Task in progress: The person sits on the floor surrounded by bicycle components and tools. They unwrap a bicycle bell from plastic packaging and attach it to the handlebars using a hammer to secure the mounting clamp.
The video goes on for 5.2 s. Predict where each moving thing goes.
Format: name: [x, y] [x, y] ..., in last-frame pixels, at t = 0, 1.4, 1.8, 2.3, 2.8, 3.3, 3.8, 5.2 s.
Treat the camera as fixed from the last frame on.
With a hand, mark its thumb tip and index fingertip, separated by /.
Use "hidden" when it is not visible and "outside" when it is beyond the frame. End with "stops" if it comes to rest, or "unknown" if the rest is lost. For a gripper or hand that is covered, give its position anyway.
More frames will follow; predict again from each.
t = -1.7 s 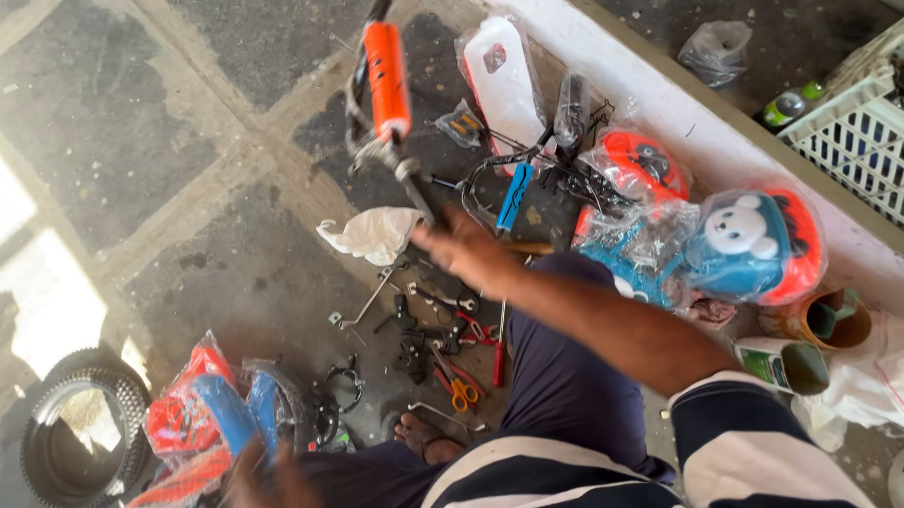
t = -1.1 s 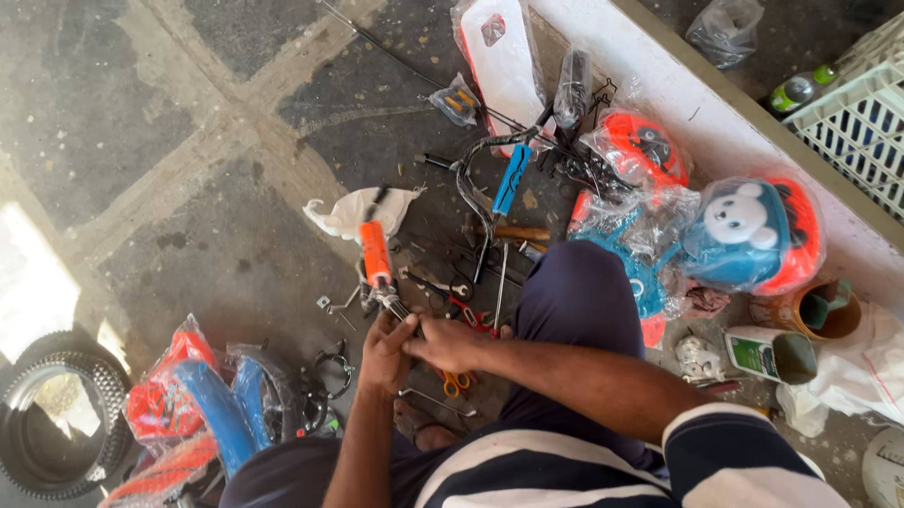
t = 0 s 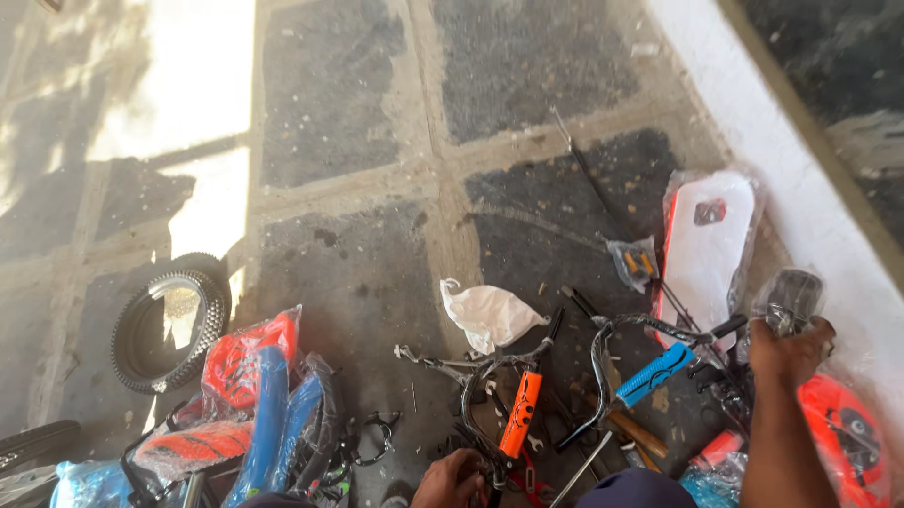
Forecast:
handlebar with orange pad: [520, 412] [437, 468] stops
clear water bottle with white logo: [788, 303] [384, 481] [374, 488] [377, 471] [380, 465] [368, 498] [375, 490] [376, 482]
clear plastic bottle bag: [788, 296] [392, 467] [382, 473] [395, 460] [403, 444] [401, 464] [407, 467] [392, 474]
left hand: [476, 477]/[472, 454] [414, 482]/[399, 410] [408, 475]/[396, 405] [413, 476]/[396, 405] [418, 469]/[387, 403] outside/[392, 430] [400, 502]/[391, 424] [405, 495]/[391, 418]
right hand: [751, 318]/[815, 315] [453, 441]/[448, 430] [448, 456]/[441, 453] [495, 399]/[492, 402] [457, 417]/[463, 411] [523, 399]/[535, 393] [481, 425]/[485, 405] [467, 434]/[450, 408]

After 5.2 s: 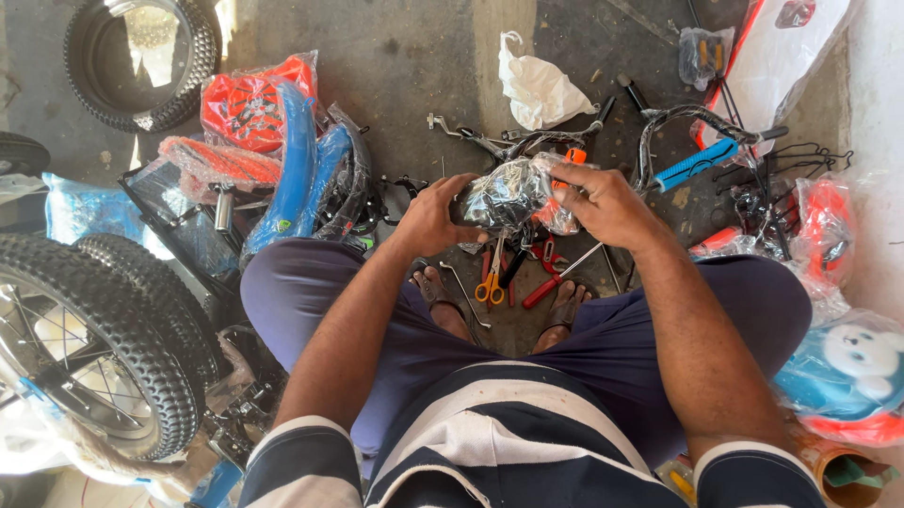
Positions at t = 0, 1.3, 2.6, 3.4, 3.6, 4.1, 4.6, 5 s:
clear water bottle with white logo: [501, 198] [507, 168] [512, 181] [549, 166] [574, 137] [544, 161] [527, 147] [488, 202]
clear plastic bottle bag: [520, 190] [503, 165] [494, 173] [465, 158] [427, 144] [436, 170] [427, 244] [408, 210]
black bottle cap: hidden hidden hidden [592, 168] [619, 150] [572, 168] [570, 159] [525, 206]
left hand: [482, 243]/[473, 175] [444, 139]/[450, 140] [417, 140]/[425, 137] [366, 123]/[375, 126] [333, 125]/[341, 126] [414, 141]/[406, 134] [419, 202]/[408, 190] [500, 210]/[509, 167]
right hand: [561, 190]/[546, 165] [590, 152]/[561, 145] [577, 201]/[562, 148] [619, 162]/[582, 148] [647, 131]/[612, 134] [554, 179]/[574, 152] [587, 147]/[568, 146] [525, 191]/[519, 194]

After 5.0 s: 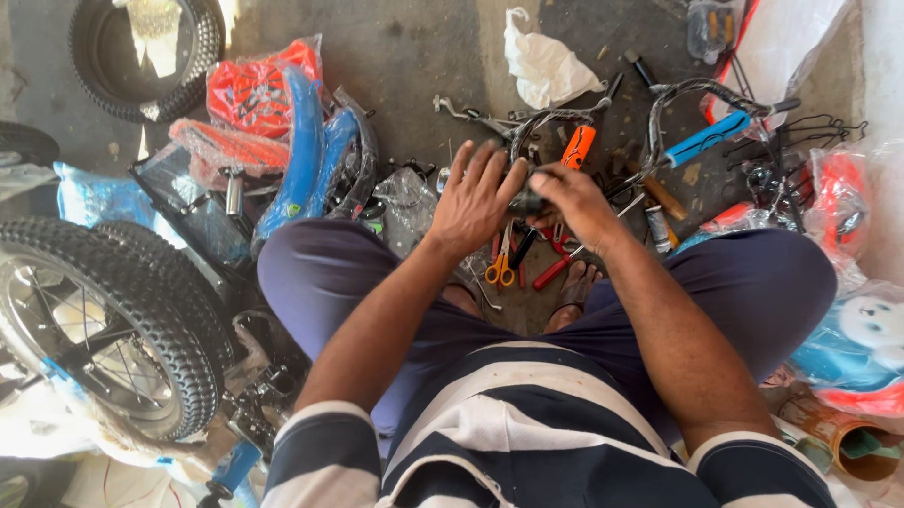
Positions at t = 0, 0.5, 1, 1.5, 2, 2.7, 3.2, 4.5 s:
clear water bottle with white logo: [497, 190] [486, 196] [501, 194] [519, 225] [476, 141] [488, 155] [505, 178] [518, 198]
black bottle cap: [534, 193] [532, 200] [565, 189] [536, 169] [540, 117] [536, 125] [512, 111] [573, 130]
left hand: [509, 198]/[517, 153] [504, 227]/[512, 173] [505, 226]/[516, 164] [513, 249]/[538, 187] [519, 182]/[530, 157] [468, 184]/[515, 154] [497, 198]/[521, 140] [504, 225]/[531, 160]
right hand: [535, 178]/[528, 181] [513, 232]/[534, 175] [544, 222]/[553, 157] [530, 190]/[545, 141] [558, 159]/[527, 153] [545, 148]/[509, 140] [509, 212]/[507, 207] [557, 166]/[572, 98]

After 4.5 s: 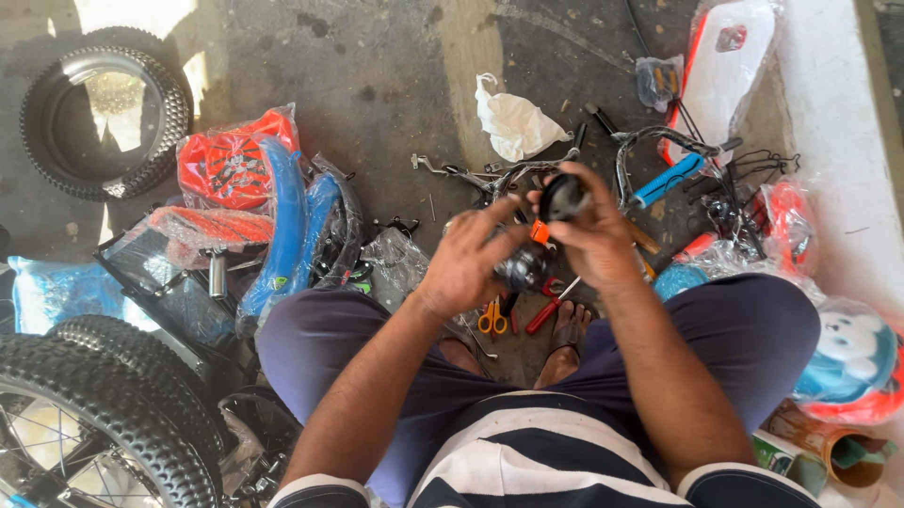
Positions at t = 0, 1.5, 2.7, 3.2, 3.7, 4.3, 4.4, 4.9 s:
clear water bottle with white logo: [514, 260] [482, 259] [476, 232] [534, 210] [553, 164] [546, 216] [535, 232] [512, 241]
clear plastic bottle bag: [397, 264] [397, 264] [397, 264] [397, 264] [403, 261] [465, 189] [483, 190] [433, 207]
black bottle cap: [564, 198] [519, 265] [517, 332] stops
left hand: [501, 284]/[525, 226] [490, 284]/[511, 227] [483, 268]/[466, 200] [483, 248]/[458, 194] [477, 302]/[468, 277] [460, 228]/[462, 206] [466, 233]/[474, 199] [483, 254]/[493, 210]
right hand: [552, 232]/[559, 168] [512, 300]/[531, 240] [489, 285]/[493, 257] [545, 239]/[564, 188] [569, 210]/[604, 152] [586, 263]/[615, 191] [562, 277]/[581, 217] [534, 282]/[545, 229]

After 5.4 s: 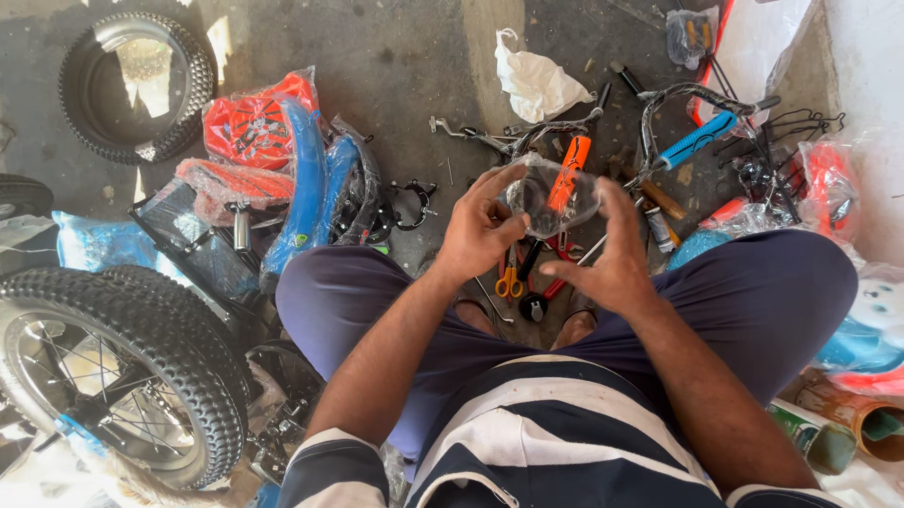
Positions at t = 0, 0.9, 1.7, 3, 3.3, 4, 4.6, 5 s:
clear water bottle with white logo: [532, 254] [522, 357] [538, 361] [492, 194] [498, 206] [489, 248] [502, 252] [504, 254]
clear plastic bottle bag: [551, 195] [526, 337] [547, 346] [495, 182] [503, 199] [424, 235] [423, 235] [429, 241]
black bottle cap: [534, 306] hidden hidden [516, 326] [518, 307] [534, 243] [544, 249] [536, 255]
left hand: [519, 222]/[519, 171] [503, 322]/[505, 282] [543, 334]/[526, 249] [507, 223]/[477, 158] [504, 243]/[488, 169] [500, 281]/[514, 215] [508, 284]/[520, 208] [512, 293]/[515, 231]
right hand: [542, 270]/[603, 180] [550, 291]/[520, 268] [545, 289]/[551, 300] [512, 322]/[512, 318] [511, 322]/[505, 294] [531, 276]/[517, 221] [534, 286]/[522, 225] [515, 290]/[523, 224]

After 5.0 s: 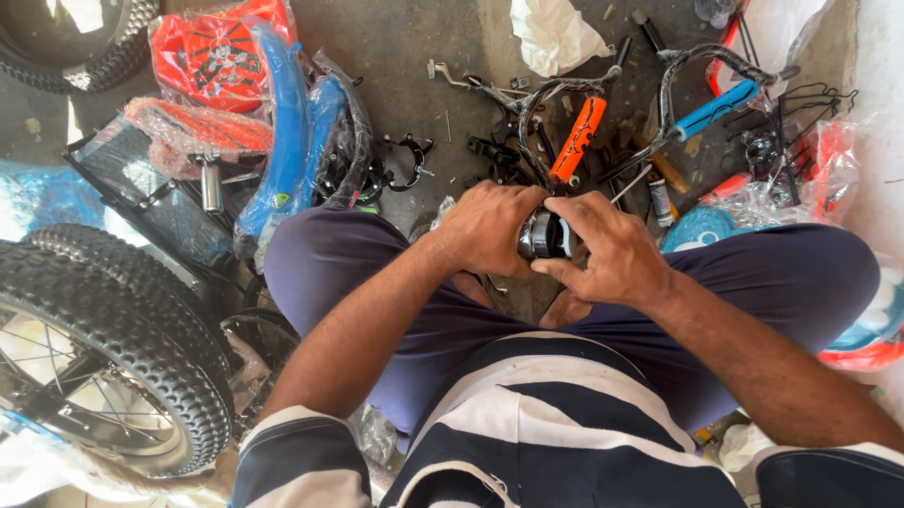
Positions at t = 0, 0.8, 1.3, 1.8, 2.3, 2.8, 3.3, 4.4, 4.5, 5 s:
clear water bottle with white logo: [523, 230] [539, 242] [534, 230] [520, 234] [530, 237] [500, 196] [434, 213] [415, 225] stops
clear plastic bottle bag: [446, 212] [449, 220] [451, 226] [448, 225] [472, 212] [492, 200] hidden [407, 231] stops
black bottle cap: [555, 233] [576, 243] [569, 224] [558, 226] [563, 237] [522, 187] hidden hidden hidden hidden
left hand: [528, 271]/[536, 206] [543, 278]/[550, 216] [546, 264]/[546, 197] [538, 256]/[540, 192] [535, 271]/[535, 211] [507, 234]/[493, 172] [433, 195]/[433, 170] [498, 245]/[490, 214] [498, 245]/[491, 212] [501, 244]/[496, 209]
right hand: [536, 270]/[550, 200] [542, 268]/[561, 211] [537, 236]/[565, 194] [535, 215]/[559, 193] [538, 251]/[557, 198] [572, 201]/[607, 157] [754, 264]/[765, 260] [800, 180]/[820, 165] [795, 189]/[811, 176] [780, 255]/[787, 241]

